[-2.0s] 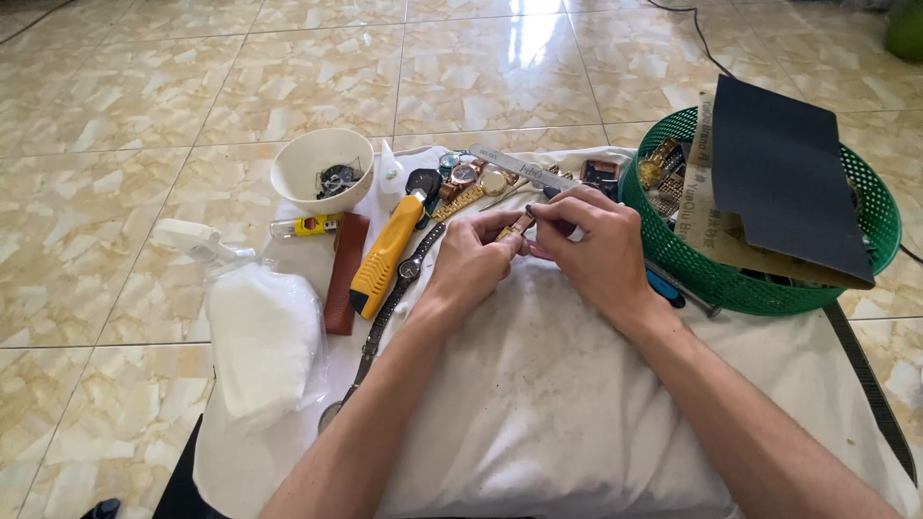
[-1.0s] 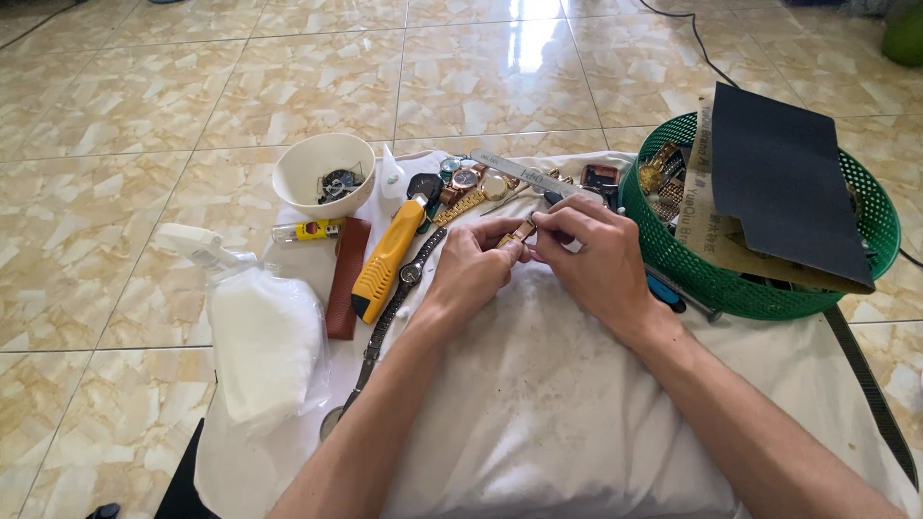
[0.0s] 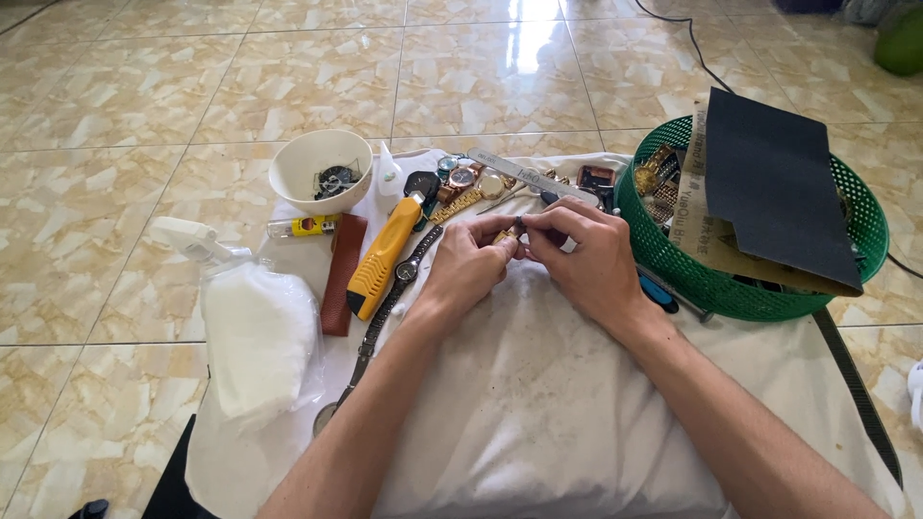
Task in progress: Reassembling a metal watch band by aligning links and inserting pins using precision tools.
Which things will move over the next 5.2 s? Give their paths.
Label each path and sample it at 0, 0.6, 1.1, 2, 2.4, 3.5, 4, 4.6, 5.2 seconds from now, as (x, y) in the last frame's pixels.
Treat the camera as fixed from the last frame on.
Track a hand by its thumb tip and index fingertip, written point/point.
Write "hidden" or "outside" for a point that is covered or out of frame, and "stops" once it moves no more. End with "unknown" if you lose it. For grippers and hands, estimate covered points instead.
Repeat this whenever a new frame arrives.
gold metal-band watch: (509, 235) (504, 236) (510, 234) (508, 236) (514, 232) (511, 236) (516, 233) (520, 230) (521, 219)
tiny dark sandpaper scrap: (519, 223) (517, 229) (522, 218) (519, 227) (527, 217) (521, 224) (527, 221) (539, 211) (531, 216)
left hand: (509, 245)/(523, 225) (505, 247)/(518, 227) (508, 240)/(519, 226) (509, 240)/(518, 226) (510, 242)/(520, 227) (511, 244)/(522, 229) (507, 248)/(521, 226) (507, 247)/(523, 225) (519, 222)/(526, 221)
right hand: (528, 228)/(523, 228) (526, 231)/(516, 223) (531, 224)/(523, 219) (531, 231)/(523, 229) (533, 229)/(526, 226) (532, 230)/(523, 230) (536, 227)/(531, 226) (544, 222)/(539, 217) (544, 227)/(533, 216)

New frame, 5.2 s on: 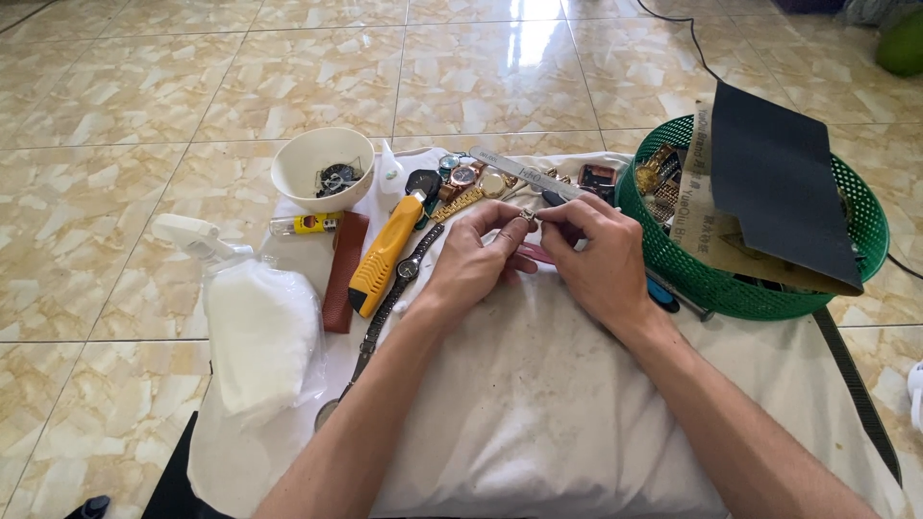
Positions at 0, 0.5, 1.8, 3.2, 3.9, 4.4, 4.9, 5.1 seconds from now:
gold metal-band watch: (525, 218) (526, 217) (525, 223) (528, 227) (522, 232) (485, 211) (478, 215) (482, 224)
small pink scissors: (535, 254) (535, 254) (535, 254) (535, 254) (535, 254) (542, 253) (526, 235) (520, 228)
left hand: (523, 220)/(530, 220) (519, 233)/(526, 216) (517, 244)/(534, 222) (518, 244)/(533, 223) (515, 240)/(533, 226) (482, 198)/(494, 209) (493, 213)/(484, 193) (510, 231)/(489, 199)
right hand: (548, 226)/(537, 214) (550, 220)/(541, 211) (539, 218)/(530, 216) (538, 227)/(536, 224) (533, 237)/(532, 229) (535, 253)/(534, 237) (533, 235)/(535, 194) (550, 233)/(554, 226)

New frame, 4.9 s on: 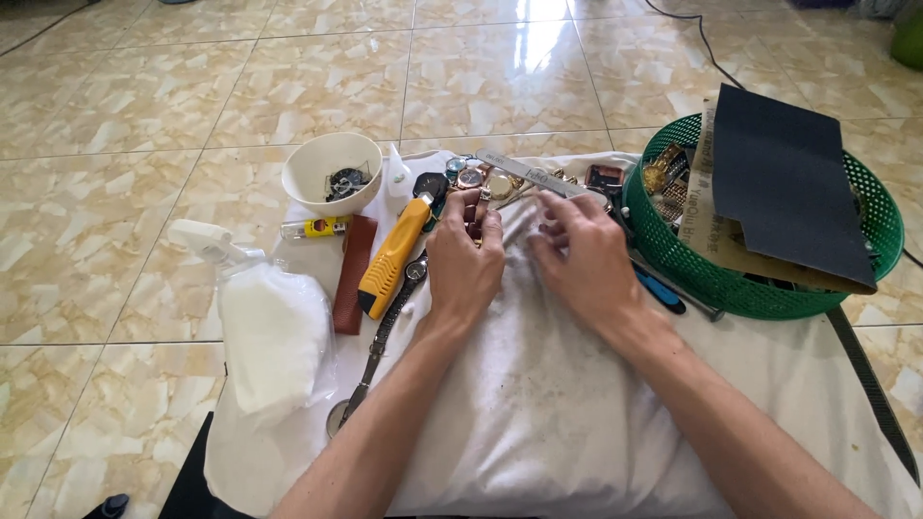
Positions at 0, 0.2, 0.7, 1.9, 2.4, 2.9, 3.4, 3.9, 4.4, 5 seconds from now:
gold metal-band watch: (480, 219) (484, 228) (499, 234) hidden hidden hidden hidden (524, 254) hidden hidden
small pink scissors: (528, 238) (521, 231) (514, 215) (462, 205) (469, 199) stops
steel ruler: (537, 176) (537, 176) (537, 176) (482, 188) (486, 188) stops
blue-handled pliers: (660, 290) (660, 290) (548, 227) hidden (549, 244) stops
white-handled scissors: hidden hidden hidden (518, 202) (525, 201) (532, 202) (537, 194) (556, 206) (539, 174) (553, 155)
left hand: (495, 216)/(485, 197) (512, 234)/(491, 203) (524, 237)/(498, 205) (478, 232)/(459, 203) (476, 234)/(464, 203) (492, 224)/(469, 201) (526, 220)/(517, 226) (524, 220)/(514, 232) (546, 266)/(556, 230) (571, 263)/(577, 248)
right hand: (535, 238)/(536, 197) (552, 236)/(556, 228) (564, 234)/(553, 228) (539, 184)/(537, 185) (542, 211)/(532, 193) (538, 214)/(528, 187) (552, 203)/(560, 196) (546, 211)/(566, 211) (550, 191)/(557, 201) (577, 165)/(568, 177)

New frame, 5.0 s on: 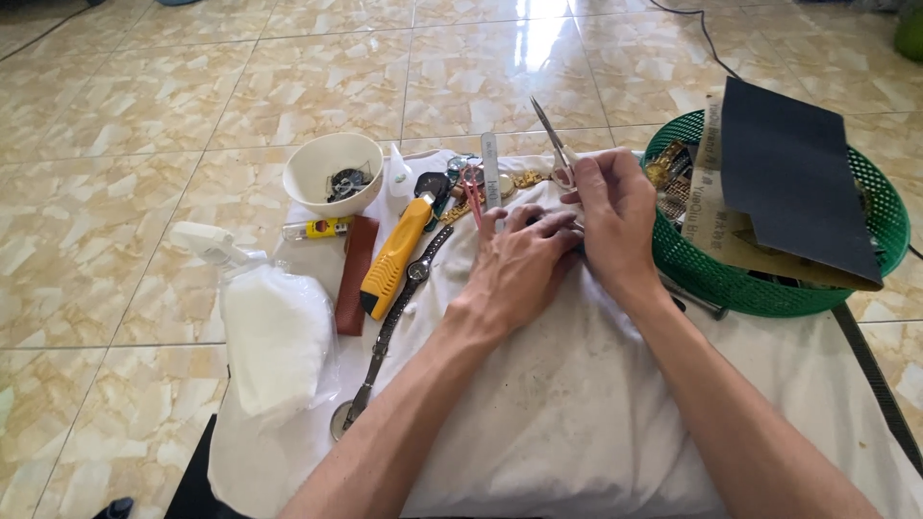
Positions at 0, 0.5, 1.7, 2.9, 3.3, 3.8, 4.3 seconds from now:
white-handled scissors: (558, 148) (560, 218) (574, 217) (692, 239) (691, 270) (720, 256) (714, 264)
left hand: (576, 258)/(582, 242) (549, 239)/(562, 235) (594, 218)/(594, 227) (706, 206)/(690, 204) (678, 172)/(673, 177) (689, 164)/(673, 168) (692, 211)/(685, 208)
right hand: (583, 158)/(573, 171) (601, 224)/(589, 234) (580, 262)/(582, 238) (711, 222)/(679, 243) (715, 270)/(675, 272) (738, 255)/(696, 254) (731, 268)/(697, 268)

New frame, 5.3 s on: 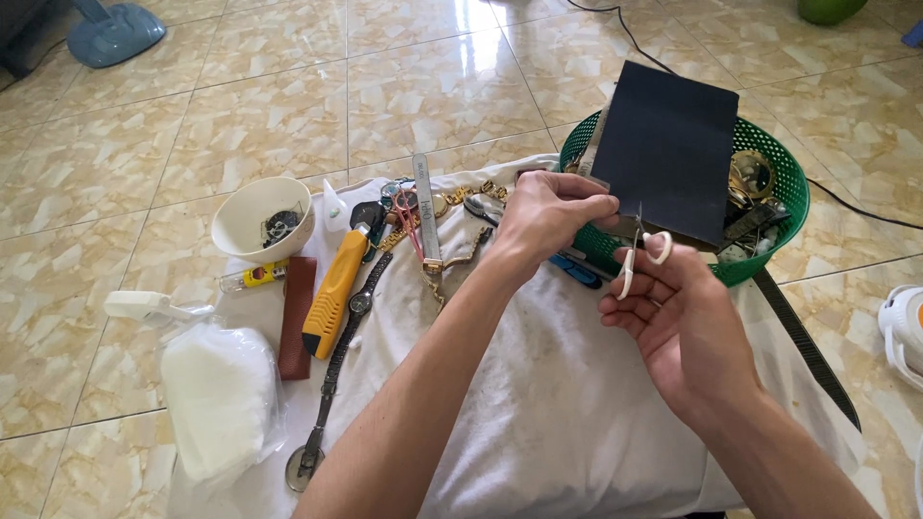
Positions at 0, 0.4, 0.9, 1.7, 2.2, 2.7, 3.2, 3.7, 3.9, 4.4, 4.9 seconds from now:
white-handled scissors: (637, 247) (633, 244) (636, 241) (639, 242) (639, 241) (632, 252) (665, 209) (665, 206) stops
left hand: (612, 205)/(608, 201) (613, 204)/(611, 201) (615, 207)/(612, 203) (609, 209)/(605, 210) (605, 209)/(605, 211) (601, 190)/(597, 189) (610, 182)/(612, 185) (601, 194)/(607, 182) (603, 191)/(613, 181) (601, 187)/(609, 177) (604, 182)/(607, 170)
right hand: (660, 243)/(624, 254) (664, 239)/(633, 239) (654, 235)/(622, 243) (651, 243)/(628, 245) (654, 242)/(628, 243) (662, 254)/(624, 261) (697, 239)/(678, 199) (712, 241)/(698, 194) (705, 235)/(685, 194) (692, 236)/(670, 202) (685, 237)/(666, 204)

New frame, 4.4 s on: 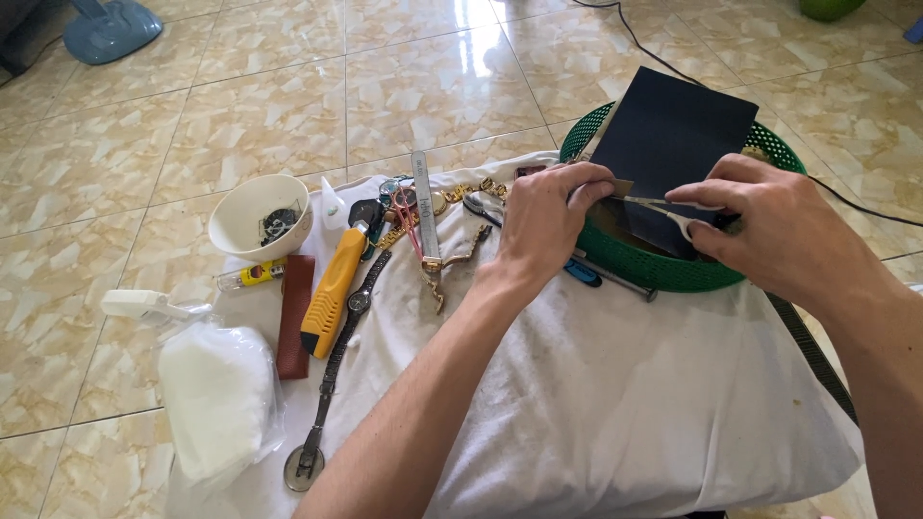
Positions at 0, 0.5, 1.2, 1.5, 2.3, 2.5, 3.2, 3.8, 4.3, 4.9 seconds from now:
blue-handled pliers: (575, 270) (575, 270) (575, 270) (575, 270) (575, 270) (575, 270) (575, 270) (575, 270) (575, 270) (459, 245)
white-handled scissors: (662, 208) (661, 207) (658, 207) (650, 208) (642, 216) (640, 208) (510, 258) hidden hidden hidden
black sandpaper sheet: (674, 143) (676, 140) (677, 145) (677, 146) (679, 140) (658, 153) stops
small black sandpaper square: hidden (621, 184) (617, 181) (618, 183) (618, 180) (601, 165) (452, 199) (433, 209) (443, 226) (413, 218)
left hand: (603, 184)/(612, 174) (607, 179)/(610, 168) (602, 179)/(609, 174) (604, 177)/(608, 175) (608, 171)/(606, 173) (591, 160)/(593, 162) (436, 203)/(441, 185) (420, 217)/(420, 193) (441, 242)/(433, 210) (417, 230)/(399, 206)
right hand: (696, 234)/(674, 199) (689, 236)/(670, 201) (687, 227)/(665, 202) (683, 234)/(659, 194) (667, 231)/(641, 209) (669, 233)/(648, 200) (497, 265)/(505, 240) (457, 236)/(454, 220) (449, 242)/(450, 214) (494, 239)/(492, 218)

